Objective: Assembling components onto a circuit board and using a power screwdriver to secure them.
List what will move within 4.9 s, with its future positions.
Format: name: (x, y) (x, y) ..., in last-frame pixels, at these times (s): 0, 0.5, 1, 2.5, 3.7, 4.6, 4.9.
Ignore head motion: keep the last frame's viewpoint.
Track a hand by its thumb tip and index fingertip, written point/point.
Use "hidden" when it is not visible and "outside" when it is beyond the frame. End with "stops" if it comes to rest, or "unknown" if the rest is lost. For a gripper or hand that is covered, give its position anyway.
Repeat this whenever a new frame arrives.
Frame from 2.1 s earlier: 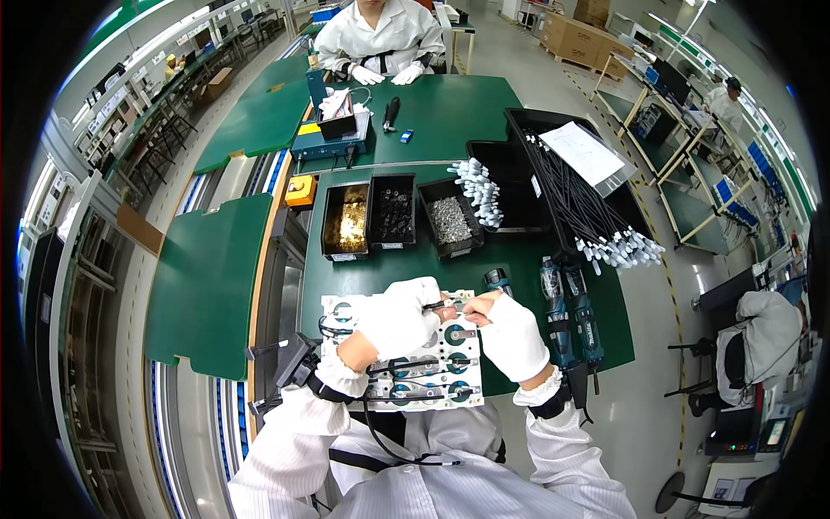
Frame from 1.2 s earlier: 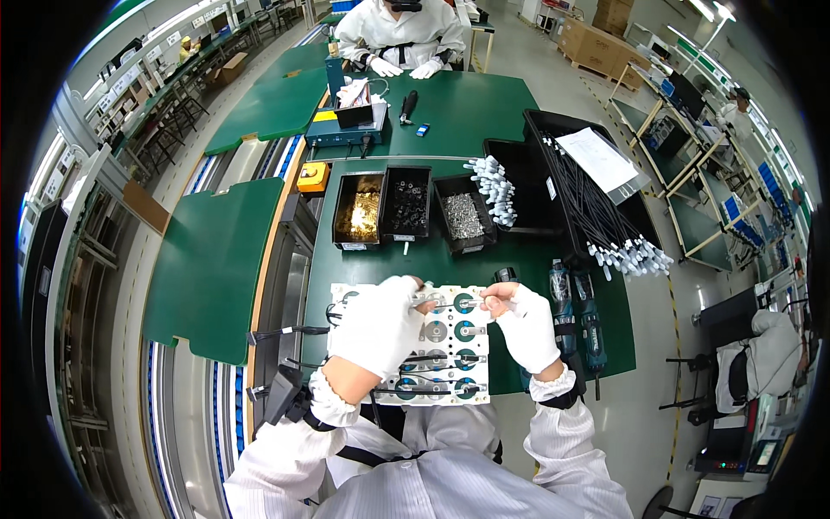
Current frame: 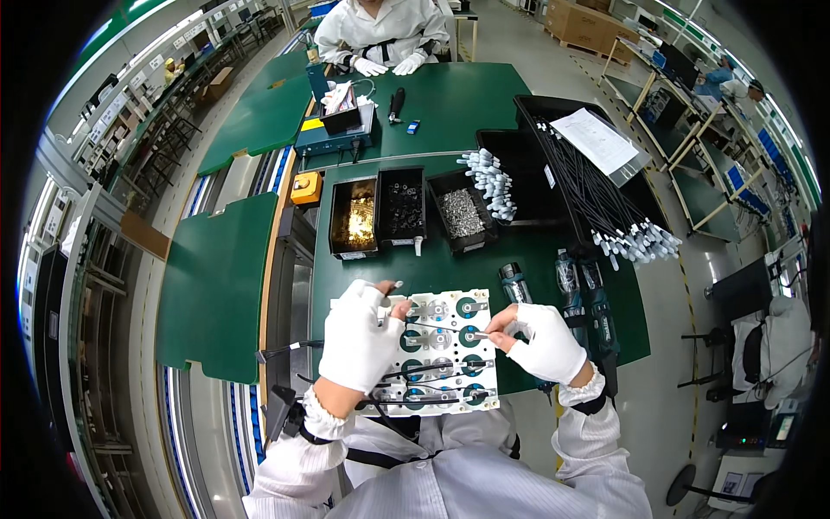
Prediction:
black wire harness with ring terminals: (367, 393) (390, 389) (393, 372) (373, 349) (351, 332) (334, 345) (350, 344)
left hand: (404, 307)/(399, 286) (453, 340)/(459, 318) (455, 335)/(462, 326) (345, 339)/(338, 345) (333, 307)/(332, 307) (339, 286)/(337, 284) (345, 266)/(340, 265)
right hand: (493, 334)/(491, 325) (485, 323)/(485, 315) (493, 329)/(488, 320) (483, 334)/(487, 328) (482, 318)/(492, 305) (495, 315)/(487, 306) (488, 314)/(494, 306)

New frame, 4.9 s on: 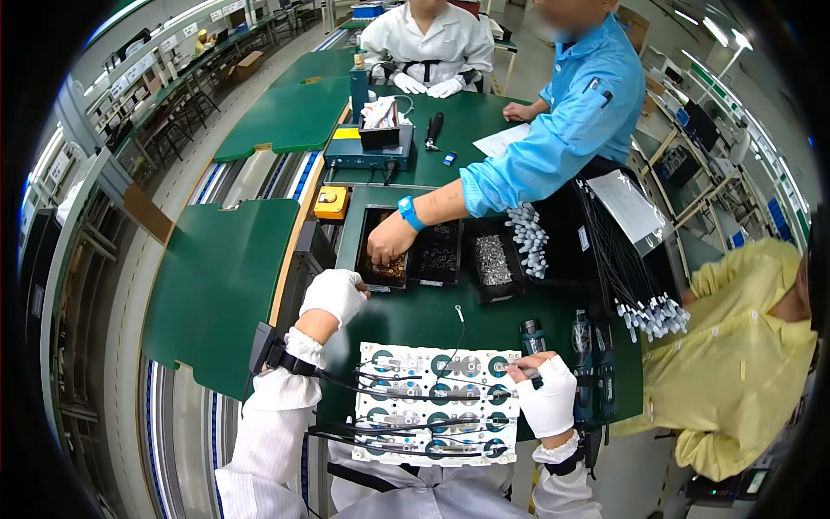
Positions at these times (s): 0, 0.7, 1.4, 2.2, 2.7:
left hand: (366, 295)/(361, 293) (378, 271)/(373, 272) (387, 265)/(388, 266) (423, 304)/(427, 305) (513, 384)/(508, 377)
right hand: (514, 370)/(521, 363) (546, 399)/(553, 392) (556, 410)/(562, 404) (532, 383)/(532, 371) (521, 381)/(528, 372)

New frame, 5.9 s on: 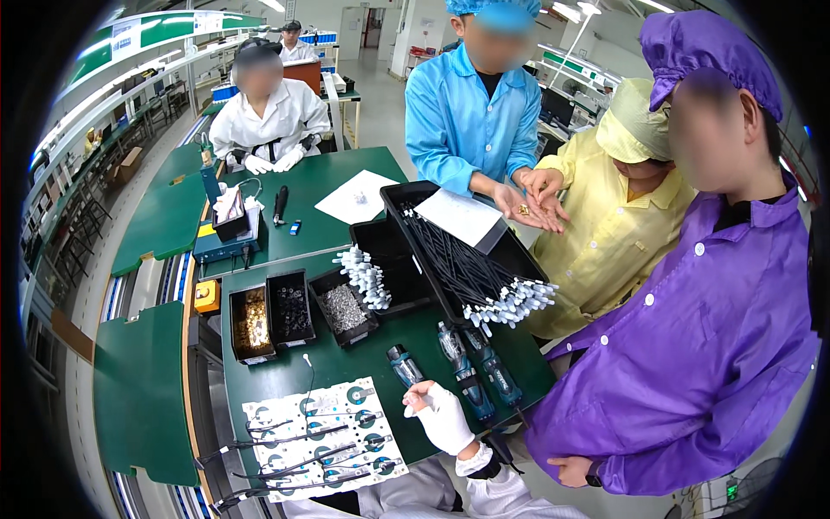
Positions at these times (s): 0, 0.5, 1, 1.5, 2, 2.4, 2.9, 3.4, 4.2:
black wire harness with ring terminals: hidden hidden outside (240, 473) (303, 513) (300, 424) (300, 423) (295, 425) (267, 429)
right hand: (407, 397)/(406, 397) (421, 385)/(417, 383) outside outside (402, 411)/(400, 408) (373, 377)/(369, 370) (367, 385)/(364, 374) (376, 385)/(368, 381) (380, 392)/(366, 387)

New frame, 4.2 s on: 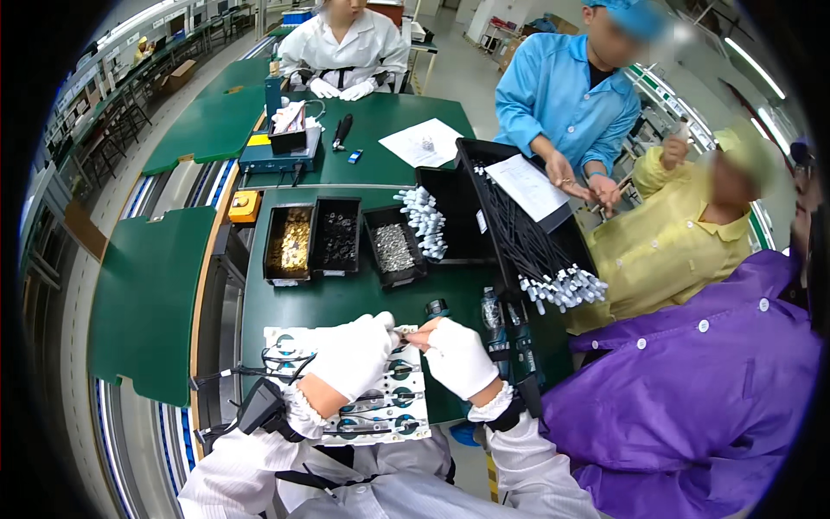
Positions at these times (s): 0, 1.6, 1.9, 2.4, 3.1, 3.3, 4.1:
black wire harness with ring terminals: (292, 359) (286, 345) (282, 345) (282, 346) (283, 344) (283, 343) (292, 344)
teal power screwdriver with black tape: (437, 311) (498, 331) (543, 330) (511, 285) (528, 334) (527, 335) (464, 333)
left hand: (393, 342)/(385, 341) (411, 345)/(403, 341) (411, 347)/(404, 344) (413, 347)/(408, 343) (412, 369)/(413, 363) (411, 367)/(412, 365) (269, 349)/(265, 337)
right hand: (426, 345)/(413, 337) (465, 386)/(462, 366) (502, 361)/(473, 322) (460, 322)/(442, 302) (472, 371)/(455, 336) (470, 370)/(453, 337) (461, 364)/(481, 353)

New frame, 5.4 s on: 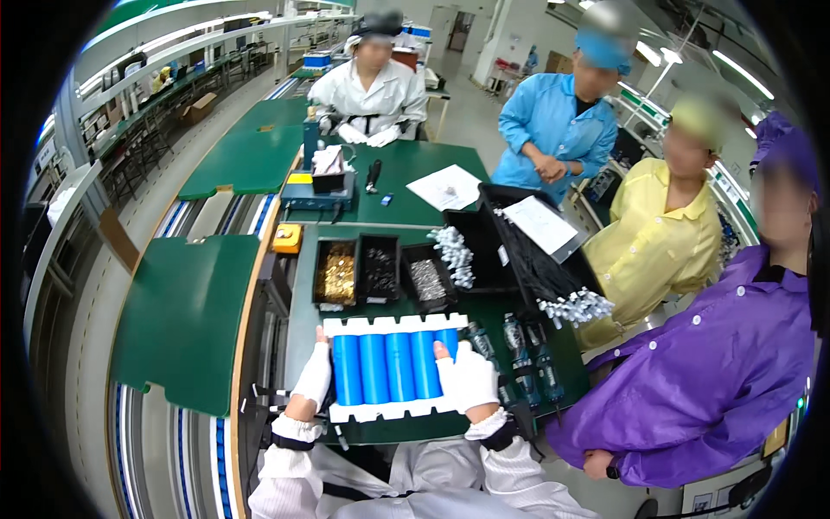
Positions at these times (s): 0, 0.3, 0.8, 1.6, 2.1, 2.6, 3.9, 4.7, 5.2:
battery pack with blue cells and white holders: (393, 367) (378, 358) (381, 375) (395, 388) stops
teal power screwdriver with beige tape bands: (545, 363) (545, 363) (545, 363) (537, 352) (563, 380) (426, 284) (389, 304) (436, 391) (475, 413)
left hand: (310, 331)/(331, 337) (316, 363)/(320, 370) (318, 367)/(324, 379) (275, 398)/(279, 401) (252, 330)/(252, 333) (336, 373)/(327, 352) (327, 393)/(344, 372) (330, 429)/(348, 403) (344, 426)/(345, 412)
right hand: (432, 348)/(452, 359) (437, 368)/(442, 359) (444, 359)/(440, 368) (537, 374)/(555, 367) (575, 410)/(563, 410) (502, 306)/(394, 306) (398, 379)/(319, 357) (359, 425)/(356, 418) (350, 436)/(361, 440)

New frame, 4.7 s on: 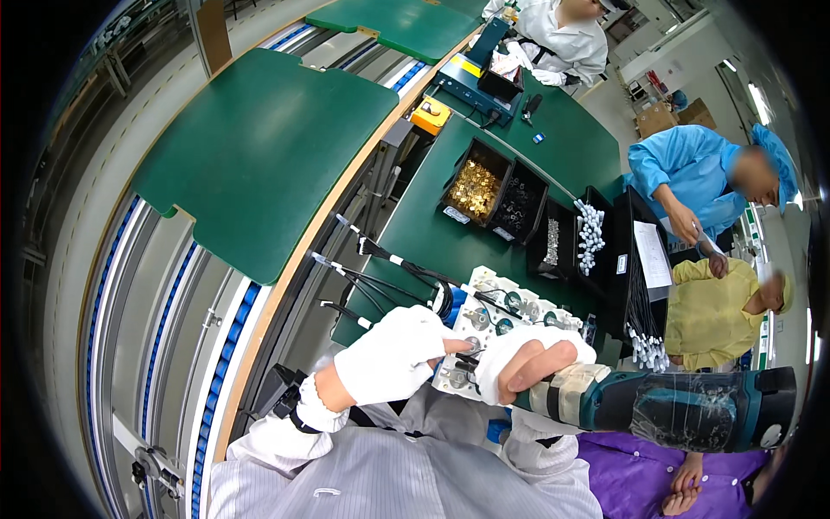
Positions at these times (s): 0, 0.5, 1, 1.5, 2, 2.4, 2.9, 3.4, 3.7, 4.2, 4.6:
teal power screwdriver with beige tape bands: (635, 402) (611, 423) (647, 411) (593, 369) (592, 379) stops
left hand: (431, 361)/(471, 343) (441, 361)/(456, 350) (452, 363)/(457, 354) (457, 341)/(451, 335) (452, 335)/(442, 332) (468, 250)/(452, 250) (486, 279)/(486, 270) (462, 303)/(466, 289) (466, 301)/(469, 292) (462, 277)/(453, 278) (469, 273)/(460, 273)
right hand: (510, 390)/(509, 381) (461, 384)/(461, 390) (616, 432)/(621, 427) (590, 383)/(596, 384) (443, 393)/(453, 393) (450, 404)/(450, 386) (499, 347)/(507, 332) (499, 322)/(508, 314) (503, 323)/(507, 316) (514, 316)/(512, 306) (503, 311)/(502, 306)

